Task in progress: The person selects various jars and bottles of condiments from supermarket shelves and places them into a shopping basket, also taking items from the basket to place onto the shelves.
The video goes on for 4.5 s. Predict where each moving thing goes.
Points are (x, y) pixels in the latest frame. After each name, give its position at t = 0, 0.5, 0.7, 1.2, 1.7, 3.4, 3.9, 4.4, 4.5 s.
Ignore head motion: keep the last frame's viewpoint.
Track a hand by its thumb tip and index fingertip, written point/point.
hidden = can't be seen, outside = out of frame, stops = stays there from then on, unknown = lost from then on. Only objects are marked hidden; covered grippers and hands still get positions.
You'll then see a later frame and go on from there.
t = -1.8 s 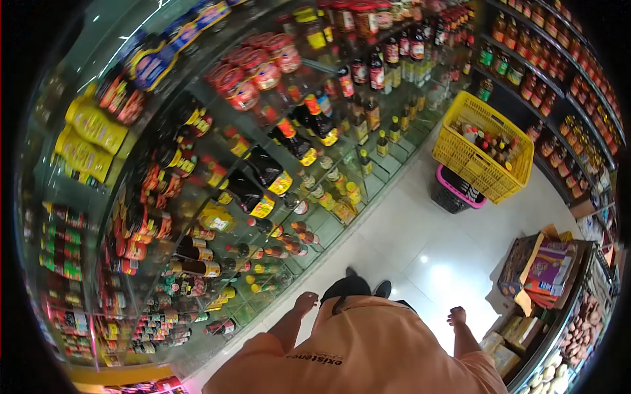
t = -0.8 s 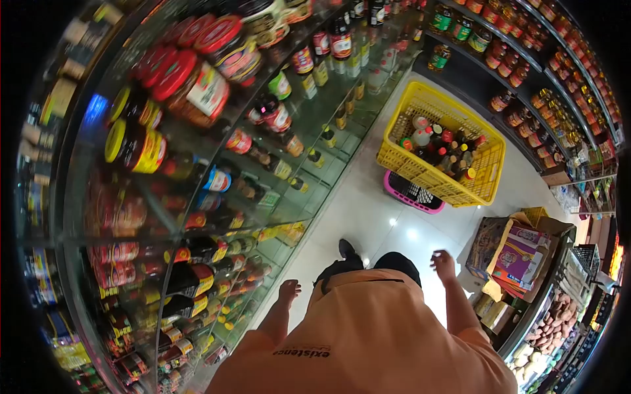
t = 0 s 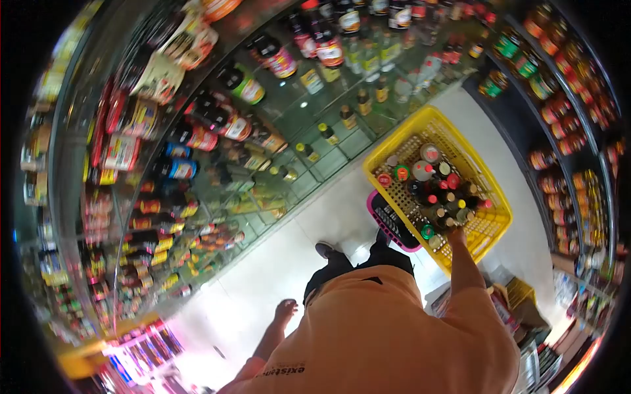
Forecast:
yellow oil bottle with yellow cap: (451, 224) (470, 238) (470, 232) (286, 269) (235, 278) hidden hidden hidden hidden
left hand: (294, 301)/(296, 301) (306, 288)/(308, 286) (311, 274)/(313, 272) (299, 288)/(266, 258) (240, 280)/(227, 277) (293, 302)/(293, 299) (287, 282)/(287, 280) (304, 296)/(305, 294) (302, 296)/(302, 294)
right hand: (447, 228)/(457, 224) (486, 233)/(487, 228) (499, 238)/(497, 224) (289, 269)/(277, 236) (214, 223)/(201, 209) (237, 201)/(226, 184) (404, 212)/(404, 205) (437, 220)/(438, 211) (438, 221)/(437, 212)

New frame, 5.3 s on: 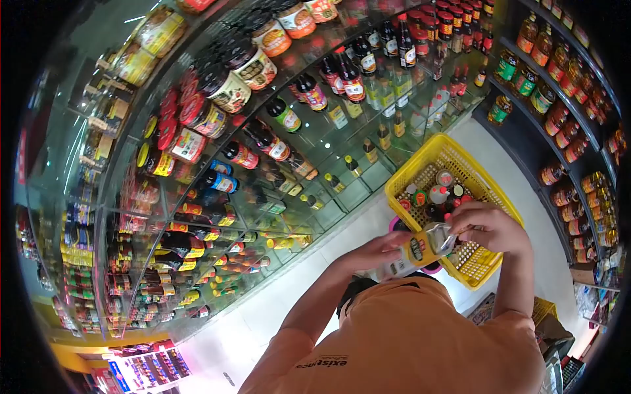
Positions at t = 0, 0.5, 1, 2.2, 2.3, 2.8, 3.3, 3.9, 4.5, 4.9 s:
clear bottle with yellow and white label: (416, 250) (338, 254) (318, 303) (412, 348) (440, 336) (543, 259) (561, 208) (539, 145) (538, 111) (491, 115)
dark bottle with orange label: hidden hidden (472, 231) (524, 295) (538, 303) (601, 277) (600, 265) (599, 195) (581, 139) (561, 113)
left hand: (398, 254)/(406, 232) (318, 260)/(350, 261) (303, 314)/(327, 303) (409, 364)/(422, 349) (440, 355)/(448, 340) (547, 272)/(555, 270) (568, 210)/(571, 212) (541, 132)/(543, 135) (543, 100)/(536, 101) (494, 109)/(487, 115)
right hand: (462, 237)/(455, 230) (444, 202)/(442, 193) (462, 238)/(468, 234) (548, 294)/(553, 284) (563, 298)/(568, 290) unknown

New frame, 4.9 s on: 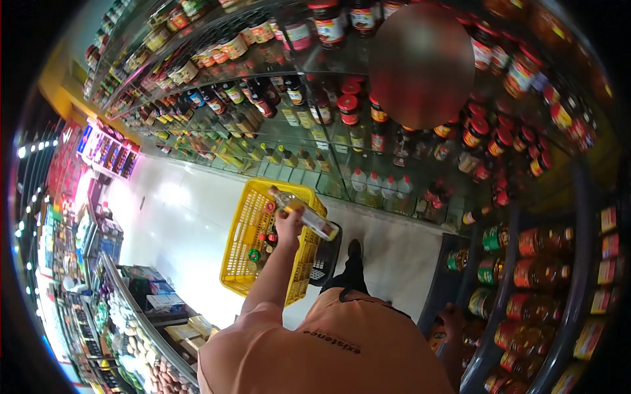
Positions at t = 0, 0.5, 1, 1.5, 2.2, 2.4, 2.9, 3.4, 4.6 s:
clear bottle with yellow and white label: (305, 214) (269, 158) (275, 143) hidden hidden hidden (304, 113) (304, 113) hidden
dark bottle with orange label: (439, 333) hidden hidden hidden hidden hidden hidden hidden (413, 226)
clear plastic jug with red cap: (289, 226) (289, 226) (289, 226) (289, 226) (289, 226) (289, 226) (289, 226) (289, 226) (394, 201)
left hand: (299, 210)/(294, 207) (268, 156)/(256, 158) (275, 136)/(264, 136) (284, 121)/(276, 123) (275, 110)/(276, 107) (283, 125)/(275, 121) (273, 211)/(270, 210) (283, 222)/(279, 221) (399, 180)/(385, 180)
right hand: (441, 312)/(446, 313) (427, 259)/(430, 261) (426, 248)/(435, 249) (420, 236)/(429, 237) (422, 236)/(431, 238) (423, 242)/(432, 244) (421, 250)/(430, 252) (423, 251)/(431, 253) (407, 238)/(396, 212)

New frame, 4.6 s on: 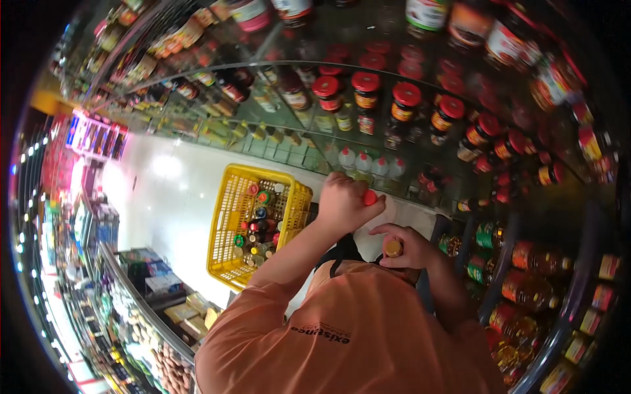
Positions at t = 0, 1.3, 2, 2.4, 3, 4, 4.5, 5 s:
dark bottle with orange label: (391, 252) (424, 257) (410, 215) (406, 201) (408, 210) (430, 298) (425, 311) (390, 336)
clear plastic jug with red cap: (376, 210) (418, 222) (413, 185) (411, 173) (413, 175) (409, 171) stops
left hand: (379, 200)/(361, 199) (335, 229)/(328, 220) (299, 237)/(285, 221) (300, 237)/(283, 222) (300, 236)/(284, 222) (279, 285)/(269, 280) (254, 243)/(244, 236) (262, 224)/(255, 224)
right hand: (383, 265)/(373, 233) (415, 230)/(419, 226) (406, 196)/(413, 187) (402, 179)/(411, 171) (409, 181)/(414, 181) (418, 278)/(418, 280) (413, 293)/(416, 293) (385, 315)/(390, 316)

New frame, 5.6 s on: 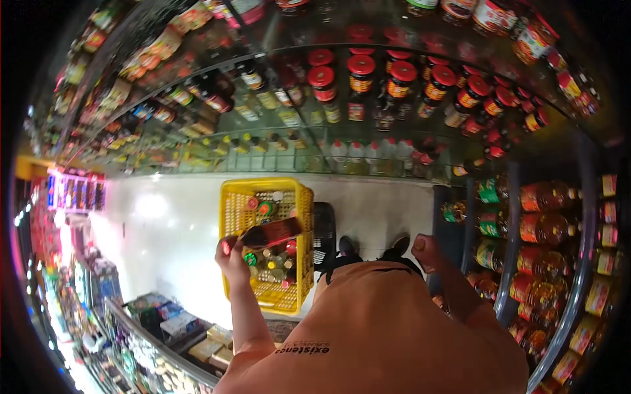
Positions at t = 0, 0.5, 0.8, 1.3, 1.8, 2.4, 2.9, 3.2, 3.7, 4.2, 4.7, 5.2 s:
dark bottle with orange label: (443, 283) (456, 247) (487, 265) hidden hidden hidden hidden (506, 262) (482, 227) (447, 273) (414, 307) (407, 329)
dark bottle with red cap and red label: (266, 234) (421, 230) (470, 217) (483, 180) (499, 157) (490, 138) (495, 137) (495, 137) hidden hidden hidden hidden
dark bottle with gold cap and red label: hidden hidden hidden hidden hidden hidden hidden hidden hidden hidden (264, 255) (250, 281)
left hand: (239, 242)/(238, 240) (387, 191)/(385, 196) (469, 190)/(462, 192) (489, 189)/(485, 186) (502, 153)/(498, 154) (495, 129)/(491, 128) (491, 141)/(489, 133) (413, 208)/(410, 206) (311, 272)/(312, 272) (268, 268)/(259, 267) (272, 252)/(267, 252) (244, 289)/(235, 285)
right hand: (413, 249)/(417, 247) (450, 244)/(451, 240) (484, 250)/(484, 249) (488, 272)/(489, 273) (486, 276)/(488, 276) (486, 282)/(487, 281) (485, 282)/(487, 282) (514, 259)/(514, 259) (495, 212)/(496, 211) (432, 274)/(435, 271) (416, 309)/(418, 307) (415, 336)/(418, 336)

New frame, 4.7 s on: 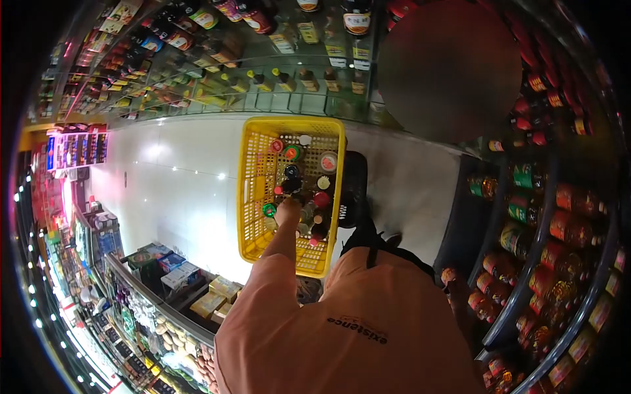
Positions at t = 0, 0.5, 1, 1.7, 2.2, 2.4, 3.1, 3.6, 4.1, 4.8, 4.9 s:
dark bottle with orange label: (449, 281) (435, 303) (423, 321) (307, 338) (384, 345) (420, 343) (466, 322) (480, 295) (481, 290) (465, 300) (459, 302)
dark bottle with gold cap and red label: (290, 207) (289, 255) (295, 353) (220, 350) (287, 350) (349, 347) (445, 153) (441, 86) (423, 70) (432, 82) (432, 82)
left hand: (300, 204)/(293, 204) (277, 255)/(268, 250) (241, 328)/(250, 320) (197, 329)/(199, 326) (254, 321)/(261, 312) (326, 319)/(334, 308) (434, 151)/(435, 136) (435, 80)/(430, 72) (407, 53)/(410, 48) (386, 180)/(386, 175) (364, 195)/(363, 190)
right hand: (451, 284)/(452, 282) (437, 310)/(441, 311) (424, 308)/(427, 309) (319, 329)/(322, 330) (406, 336)/(406, 338) (438, 333)/(440, 333) (482, 314)/(483, 317) (497, 291)/(499, 294) (496, 287)/(496, 291) (487, 291)/(488, 292) (482, 291)/(482, 290)

